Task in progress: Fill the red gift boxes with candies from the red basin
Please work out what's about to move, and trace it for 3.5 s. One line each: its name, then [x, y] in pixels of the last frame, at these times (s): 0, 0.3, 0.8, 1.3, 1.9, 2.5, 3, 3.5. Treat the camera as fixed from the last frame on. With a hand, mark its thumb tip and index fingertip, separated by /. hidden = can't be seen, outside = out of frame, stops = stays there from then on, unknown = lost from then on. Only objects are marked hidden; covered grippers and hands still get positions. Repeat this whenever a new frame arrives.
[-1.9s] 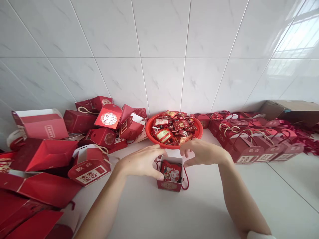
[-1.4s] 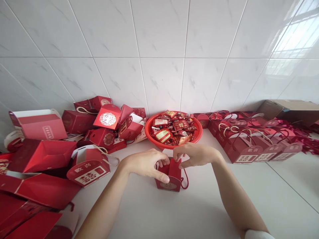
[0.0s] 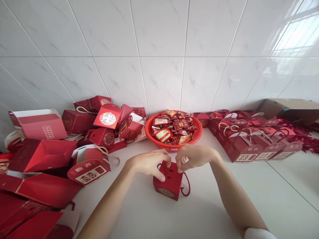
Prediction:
red gift box with cord handles: [168, 181] [168, 180] [165, 176] [165, 176] [166, 176] [167, 174] [180, 166] [184, 166]
left hand: [163, 181]/[167, 170] [163, 183]/[163, 172] [161, 180]/[159, 168] [161, 179]/[159, 167] [161, 180]/[159, 168] [163, 159]/[167, 148] [179, 156]/[182, 137] [180, 161]/[177, 159]
right hand: [179, 173]/[180, 173] [182, 177]/[187, 172] [177, 169]/[179, 168] [176, 166]/[178, 160] [178, 170]/[178, 164] [178, 157]/[178, 155] [173, 153]/[176, 158] [181, 150]/[183, 154]

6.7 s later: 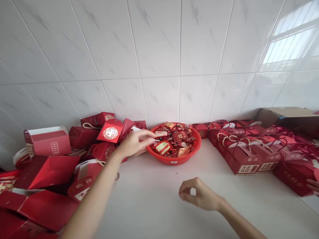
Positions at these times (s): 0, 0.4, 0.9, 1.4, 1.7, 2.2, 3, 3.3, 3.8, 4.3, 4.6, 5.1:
red gift box with cord handles: [111, 131] [112, 131] [133, 150] [179, 191] [179, 185] [178, 184] [173, 186] stops
tan snack packet with red lettering: hidden hidden hidden hidden hidden hidden hidden hidden [185, 144] [167, 144] [165, 141] [164, 141]
left hand: [155, 138]/[156, 138] [119, 118]/[115, 115] unknown
right hand: [181, 196]/[181, 200] [180, 207]/[178, 210] [180, 208]/[178, 210] [187, 176]/[186, 185] [193, 168]/[190, 167] [188, 180]/[181, 187] [185, 195]/[181, 166] [187, 198]/[179, 170] [189, 149]/[183, 149] [176, 143]/[174, 144] [169, 144]/[167, 139] [172, 140]/[170, 141]

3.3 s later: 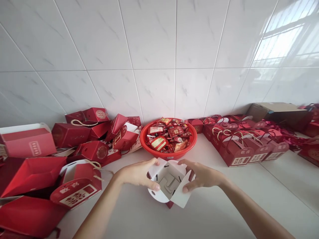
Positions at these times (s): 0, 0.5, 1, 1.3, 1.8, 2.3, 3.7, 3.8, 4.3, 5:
tan snack packet with red lettering: hidden [181, 140] [163, 141] [161, 137] [160, 137] [158, 138] [158, 140] [158, 139] [157, 139] [159, 141]
right hand: [184, 193]/[176, 166] [185, 145]/[179, 145] [173, 139]/[170, 141] [165, 141]/[163, 136] [168, 136]/[166, 137] [172, 148]/[174, 148] [171, 150]/[165, 154] [170, 149]/[167, 154] [174, 140]/[171, 143] [163, 136]/[160, 132]

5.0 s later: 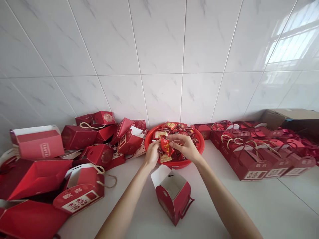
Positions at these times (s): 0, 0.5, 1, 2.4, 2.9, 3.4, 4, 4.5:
tan snack packet with red lettering: [164, 148] [163, 148] [160, 148] [156, 169] [158, 168] [157, 165] [168, 157] [165, 149]
small red wrapped candies: [165, 145] [164, 145] [163, 147] [160, 160] [173, 196] stops
red and gold snack packet: hidden hidden [171, 149] [176, 156] [179, 154] [177, 156] [185, 153] [185, 149]
left hand: [164, 142]/[167, 142] [162, 137]/[166, 139] [164, 140]/[165, 142] [160, 158]/[157, 137] [165, 160]/[169, 141] [166, 156]/[165, 135] [163, 158]/[166, 167] [162, 144]/[165, 142]
right hand: [169, 143]/[166, 138] [166, 144]/[169, 143] [167, 150]/[170, 146] [176, 145]/[178, 148] [179, 143]/[179, 148] [178, 141]/[180, 145] [183, 137]/[187, 143] [187, 135]/[187, 138]

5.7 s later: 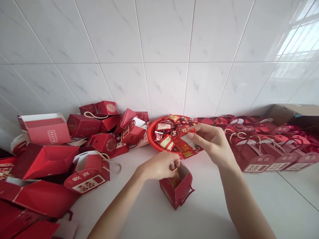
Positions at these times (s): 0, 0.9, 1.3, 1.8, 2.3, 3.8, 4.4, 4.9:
red gift box with cord handles: [176, 185] [176, 183] [175, 185] [174, 185] [175, 185] [181, 193] [179, 186] [178, 186]
red and gold snack packet: [187, 143] [172, 157] [171, 167] [171, 178] hidden hidden hidden hidden
left hand: [174, 175]/[177, 170] [166, 169]/[166, 176] [160, 184]/[170, 171] [161, 188]/[168, 168] [161, 186]/[170, 167] [177, 192]/[168, 196] [174, 187]/[177, 177] [174, 188]/[176, 178]
right hand: [187, 133]/[190, 139] [177, 146]/[177, 148] [177, 157]/[176, 160] [178, 167]/[168, 172] unknown

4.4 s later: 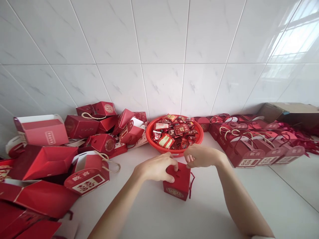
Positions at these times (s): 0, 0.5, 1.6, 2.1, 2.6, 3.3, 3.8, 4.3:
red gift box with cord handles: [177, 181] [177, 182] [183, 180] [180, 177] [182, 176] [185, 178] [186, 176] [185, 175]
left hand: [173, 183]/[175, 174] [173, 184]/[174, 175] [172, 162]/[177, 151] [183, 154]/[186, 146] [182, 156]/[186, 142] [186, 177]/[186, 167] [187, 178]/[182, 173] [183, 174]/[186, 161]
right hand: [188, 167]/[190, 168] [192, 185]/[195, 182] [181, 175]/[184, 176] [180, 156]/[181, 160] [180, 158]/[181, 157] [184, 163]/[188, 161] [181, 163]/[184, 168] [181, 154]/[192, 159]

